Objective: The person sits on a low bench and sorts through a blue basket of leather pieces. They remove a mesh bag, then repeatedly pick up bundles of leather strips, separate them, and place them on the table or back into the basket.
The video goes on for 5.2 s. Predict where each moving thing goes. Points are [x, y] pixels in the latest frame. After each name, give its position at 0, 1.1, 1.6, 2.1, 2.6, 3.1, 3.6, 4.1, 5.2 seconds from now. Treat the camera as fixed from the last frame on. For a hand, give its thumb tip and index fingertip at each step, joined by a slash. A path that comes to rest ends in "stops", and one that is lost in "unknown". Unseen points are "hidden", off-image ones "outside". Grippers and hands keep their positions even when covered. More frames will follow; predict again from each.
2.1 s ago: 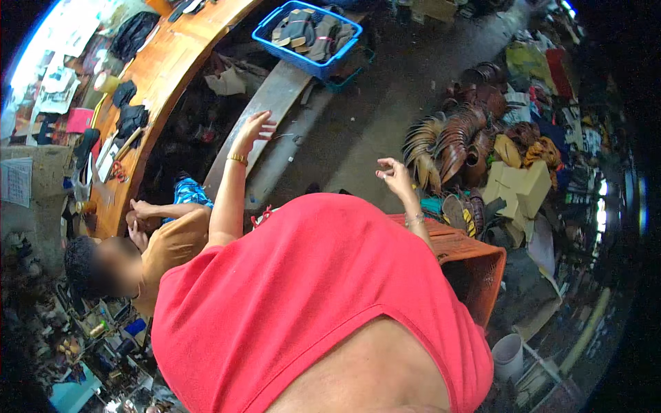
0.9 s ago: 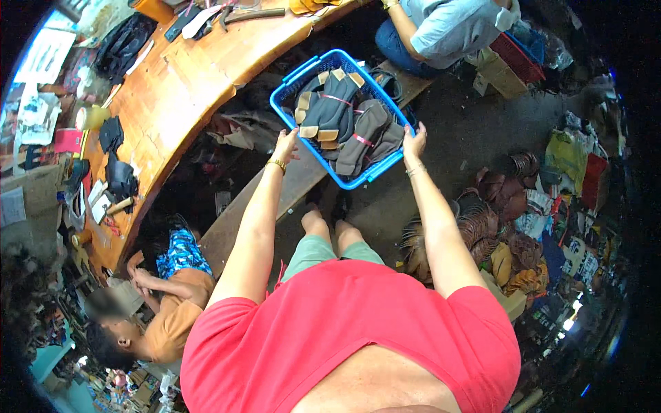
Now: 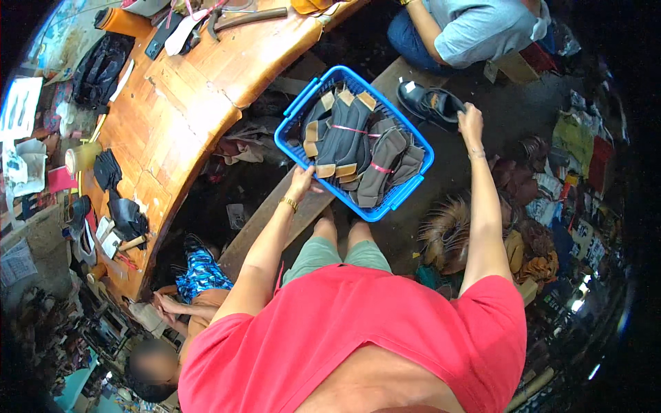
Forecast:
blue plastic basket of leather pieces: [354, 142] [358, 147] [355, 151] [385, 179] [473, 260] [465, 355] [432, 377] [422, 362] [420, 369]
black leather shoe: [431, 104] [355, 135] [334, 142] [364, 168] [463, 240] [468, 362] [438, 377] [424, 361] [423, 366]
left hand: [314, 166]/[316, 168] [314, 111]/[289, 102] [305, 116]/[292, 107] [342, 127]/[336, 118] [466, 189]/[461, 184] [483, 320]/[484, 313] [457, 360]/[454, 356] [443, 354]/[434, 348] [432, 321]/[425, 319]
right hand: [460, 112]/[464, 108] [394, 145]/[408, 137] [393, 189]/[404, 188] [402, 236]/[411, 231] [439, 306]/[452, 301] [418, 390]/[425, 389] [392, 400]/[394, 397] [398, 384]/[399, 380] [408, 382]/[412, 382]

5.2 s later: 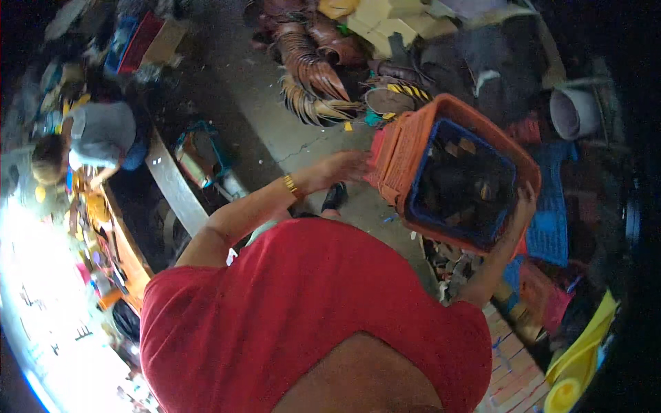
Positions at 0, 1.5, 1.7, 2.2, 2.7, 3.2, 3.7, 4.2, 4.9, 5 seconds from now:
turquoise plastic basket: [202, 155] [202, 155] [202, 155] [202, 155] [210, 142] [217, 141] [222, 130] [211, 121] [165, 193] [163, 191]
green and orange mesh bag: hidden hidden hidden hidden hidden hidden [230, 129] [226, 114] [180, 183] [178, 180]
left hand: [361, 153]/[374, 155] [221, 217]/[229, 210] [226, 202]/[234, 196] [242, 163]/[249, 157] [231, 180]/[232, 185] [229, 176]/[228, 178] [253, 159]/[254, 160] [251, 150]/[249, 155] [180, 218]/[188, 220] [176, 214]/[185, 215]
right hand: [523, 189]/[528, 182] [207, 116]/[205, 118] [207, 104]/[207, 106] [203, 105]/[205, 100] [202, 104]/[200, 99] [208, 92]/[210, 91] [244, 73]/[243, 74] [248, 51]/[248, 54] [214, 124]/[215, 127] [216, 122]/[217, 124]

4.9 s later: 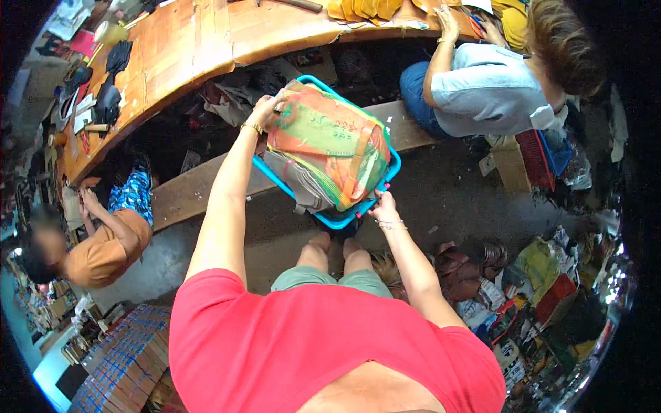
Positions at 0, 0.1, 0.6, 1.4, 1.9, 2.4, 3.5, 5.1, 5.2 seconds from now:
turquoise plastic basket: [326, 155] [331, 157] [325, 155] [327, 148] [308, 152] stops
green and orange mesh bag: [330, 142] [335, 143] [331, 140] [335, 135] [330, 101] stops
left hand: [285, 99]/[280, 102] [294, 98]/[287, 102] [270, 153]/[260, 152] [278, 139]/[278, 137] [264, 210]/[262, 207] [215, 243]/[214, 240] [198, 249]/[200, 243] [189, 94]/[172, 79] [187, 98]/[169, 83]
right hand: [377, 189]/[373, 186] [377, 192]/[375, 192] [380, 194]/[382, 193] [359, 202]/[359, 203] [385, 183]/[391, 190] [277, 73]/[273, 52] [265, 52]/[276, 36] [258, 78]/[250, 53] [253, 80]/[246, 54]

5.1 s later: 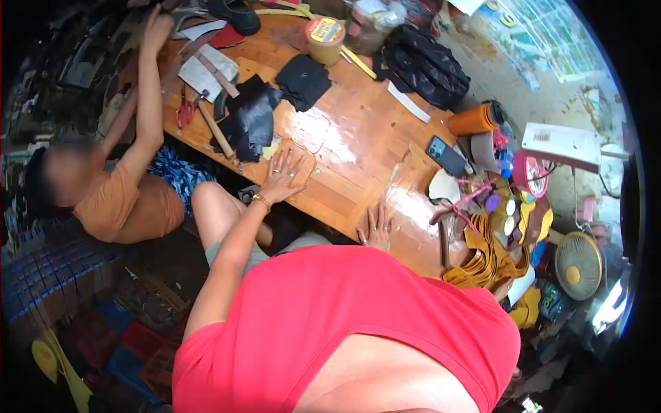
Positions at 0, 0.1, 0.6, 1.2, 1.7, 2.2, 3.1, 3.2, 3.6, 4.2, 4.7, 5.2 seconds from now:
turquoise plastic basket: [353, 326] [353, 326] [353, 326] [353, 326] [353, 326] [353, 326] [354, 294] [354, 294] [354, 287] stops
green and orange mesh bag: [385, 308] [385, 308] [385, 308] [385, 308] [385, 308] [376, 296] [370, 295] [370, 296] [373, 295] stops
left hand: [305, 188]/[303, 157] [300, 189]/[298, 158] [294, 189]/[291, 161] [285, 186]/[284, 158] [292, 161]/[292, 141] [314, 242]/[333, 227] [341, 270]/[362, 246] [342, 271]/[363, 247] [340, 258]/[362, 243] [340, 181]/[347, 163] stops
right hand: [359, 232]/[372, 211] [355, 232]/[369, 209] [350, 236]/[362, 212] [349, 233]/[363, 211] [358, 211]/[372, 193] [400, 293]/[413, 294] [389, 316]/[389, 319] [390, 316]/[389, 319] [393, 313]/[392, 315] [387, 312]/[397, 318] [383, 281]/[400, 283] [391, 272]/[404, 277]

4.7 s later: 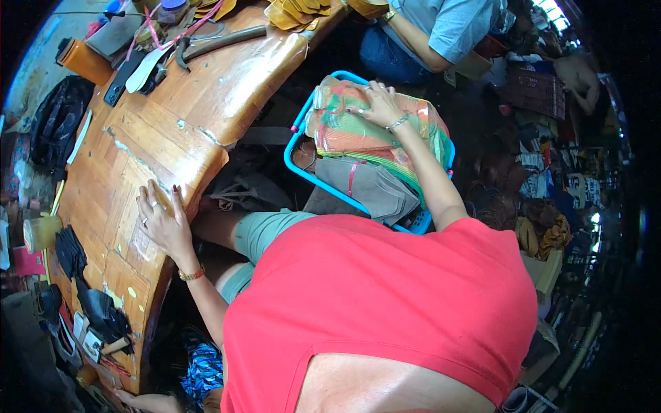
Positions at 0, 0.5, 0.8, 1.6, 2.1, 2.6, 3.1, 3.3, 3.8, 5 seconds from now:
green and orange mesh bag: [378, 129] [375, 124] [365, 126] [367, 123] [367, 123] [367, 123] [367, 123] [367, 123] [367, 123] [379, 128]
left hand: [174, 190]/[150, 181] [172, 192]/[149, 182] [177, 190]/[156, 182] [165, 187]/[143, 177] [169, 188]/[147, 178] [164, 185]/[142, 174] [166, 184]/[143, 174] [164, 184]/[143, 174] [166, 186]/[143, 176] [328, 142]/[320, 126]
right hand: [350, 112]/[356, 86] [336, 100]/[348, 81] [330, 104]/[338, 88] [334, 78]/[345, 76] [332, 77]/[344, 75] [334, 75]/[345, 74] [335, 75]/[346, 74] [334, 75]/[345, 73] [334, 75]/[345, 74] [354, 102]/[365, 87]

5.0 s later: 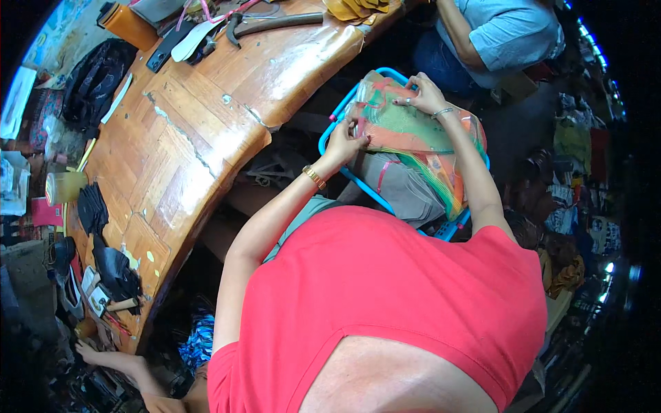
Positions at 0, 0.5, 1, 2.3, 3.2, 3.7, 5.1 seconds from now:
green and orange mesh bag: [418, 132] [426, 130] [420, 130] [419, 125] [440, 143] [452, 148] [192, 78]
left hand: [368, 138]/[362, 121] [377, 130]/[383, 123] [368, 127]/[374, 123] [355, 130]/[346, 123] [407, 127]/[416, 117] [433, 118]/[439, 107] [87, 146]/[79, 142]
right hand: [398, 103]/[411, 90] [401, 95]/[408, 90] [396, 97]/[408, 97] [414, 70]/[425, 78] [437, 84]/[424, 73] [470, 87]/[457, 61] [135, 39]/[122, 29]

